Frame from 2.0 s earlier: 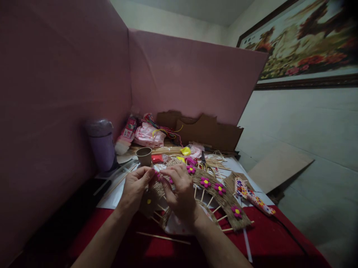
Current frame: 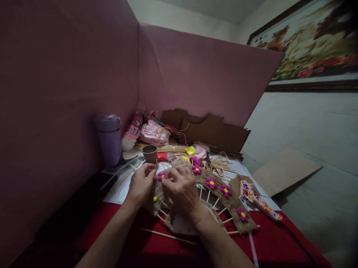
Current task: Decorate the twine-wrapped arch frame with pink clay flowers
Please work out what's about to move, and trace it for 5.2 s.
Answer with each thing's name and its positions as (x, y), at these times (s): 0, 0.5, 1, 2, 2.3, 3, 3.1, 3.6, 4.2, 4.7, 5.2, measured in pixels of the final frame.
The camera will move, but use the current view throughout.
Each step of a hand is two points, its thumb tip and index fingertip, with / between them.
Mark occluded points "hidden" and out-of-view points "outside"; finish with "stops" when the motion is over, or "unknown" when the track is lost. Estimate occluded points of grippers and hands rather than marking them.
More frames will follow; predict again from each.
left hand: (157, 170)/(157, 168) (157, 170)/(157, 169) (156, 170)/(157, 169) (156, 171)/(157, 169) (156, 171)/(157, 169) (156, 171)/(157, 169) (156, 170)/(157, 169) (156, 170)/(157, 169) (148, 163)/(149, 175) (138, 165)/(141, 163) (139, 139)/(142, 139)
right hand: (164, 186)/(162, 182) (167, 191)/(163, 185) (166, 193)/(161, 180) (163, 190)/(159, 178) (161, 189)/(158, 178) (165, 183)/(161, 172) (163, 185)/(160, 174) (173, 181)/(166, 168) (201, 155)/(196, 149) (195, 160)/(190, 153) (211, 161)/(208, 155)

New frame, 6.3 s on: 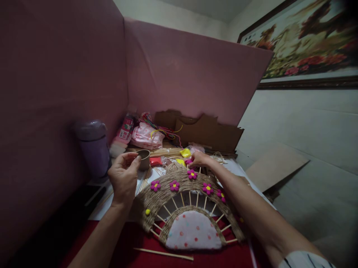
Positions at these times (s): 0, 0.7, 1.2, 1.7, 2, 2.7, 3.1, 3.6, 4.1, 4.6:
plastic packet of pink clay: (189, 161) (199, 144) (203, 162) (169, 176) (167, 171) (169, 174) stops
left hand: (142, 156)/(137, 155) (145, 156)/(145, 173) (153, 166)/(158, 166) (170, 172)/(165, 164) (170, 173)/(166, 163) (169, 178)/(181, 169) stops
right hand: (188, 167)/(192, 165) (200, 143)/(198, 147) (204, 157)/(194, 155) (170, 176)/(165, 170) (169, 178)/(169, 165) (177, 176)/(174, 184) (178, 178)/(173, 182) stops

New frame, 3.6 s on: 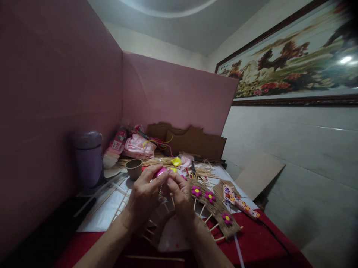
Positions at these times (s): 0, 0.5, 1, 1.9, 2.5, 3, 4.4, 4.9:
left hand: (160, 181)/(171, 172) (161, 181)/(171, 172) (161, 182)/(171, 173) (162, 182)/(171, 172) (162, 183)/(171, 172) (163, 183)/(171, 172) (167, 183)/(174, 173) (167, 182)/(174, 173)

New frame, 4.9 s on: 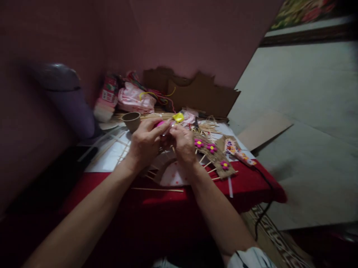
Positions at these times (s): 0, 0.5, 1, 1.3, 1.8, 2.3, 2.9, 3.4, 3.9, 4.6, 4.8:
twine-wrapped arch frame: (200, 157) (200, 157) (200, 157) (200, 157) (200, 157) (200, 157) (200, 157) (180, 150) (181, 135) stops
plastic packet of pink clay: (162, 125) (159, 125) (165, 122) (166, 123) (161, 119) (162, 122) (152, 117) (142, 110) (127, 106) (131, 108) (131, 108)
left hand: (164, 133)/(171, 123) (159, 134)/(172, 122) (163, 132)/(170, 123) (160, 130)/(163, 131) (160, 131)/(164, 133) (157, 130)/(159, 133) (147, 124)/(146, 124) (133, 116)/(132, 116) (122, 114)/(120, 112) (128, 116)/(126, 114) (129, 116)/(126, 113)
right hand: (168, 129)/(167, 137) (168, 130)/(164, 137) (165, 135)/(161, 139) (166, 135)/(163, 142) (165, 130)/(164, 138) (167, 133)/(165, 140) (171, 130)/(166, 133) (172, 182)/(168, 165) (173, 158)/(168, 145) (175, 164)/(172, 149) (178, 158)/(172, 145)

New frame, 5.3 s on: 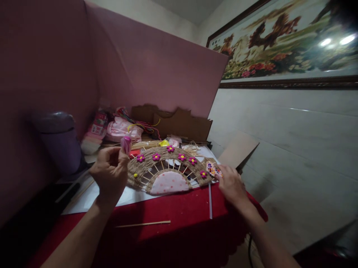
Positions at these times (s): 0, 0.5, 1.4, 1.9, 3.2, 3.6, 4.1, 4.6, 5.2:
plastic packet of pink clay: (126, 145) (128, 145) (152, 156) (148, 155) (143, 160) (142, 160) (141, 161) (141, 162) (137, 152)
left hand: (124, 152)/(121, 149) (126, 151)/(124, 150) (145, 163)/(147, 163) (143, 160)/(143, 159) (148, 157)/(145, 152) (146, 156)/(143, 155) (146, 155)/(143, 158) (148, 157)/(143, 160) (143, 145)/(139, 142)
right hand: (218, 173)/(214, 166) (223, 172)/(218, 166) (151, 164)/(156, 167) (155, 161)/(154, 166) (156, 163)/(150, 159) (153, 163)/(149, 164) (151, 166)/(147, 157) (151, 168)/(146, 162) (149, 158)/(143, 148)

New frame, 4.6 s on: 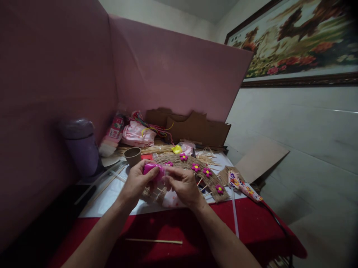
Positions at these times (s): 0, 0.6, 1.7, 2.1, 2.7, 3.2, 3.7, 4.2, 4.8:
plastic packet of pink clay: (153, 171) (150, 161) (147, 166) (147, 168) (148, 170) (146, 166) stops
left hand: (161, 167)/(156, 169) (157, 155)/(153, 151) (152, 160)/(147, 161) (154, 161)/(149, 163) (157, 163)/(151, 165) (152, 159)/(146, 160) (150, 158)/(145, 159) (156, 163)/(150, 158) (154, 161)/(147, 158)
right hand: (164, 178)/(159, 171) (163, 168)/(156, 156) (161, 174)/(158, 166) (163, 174)/(156, 166) (160, 174)/(160, 174) (172, 160)/(167, 160) (160, 170)/(154, 162) (153, 177)/(150, 164) (158, 170)/(157, 165)

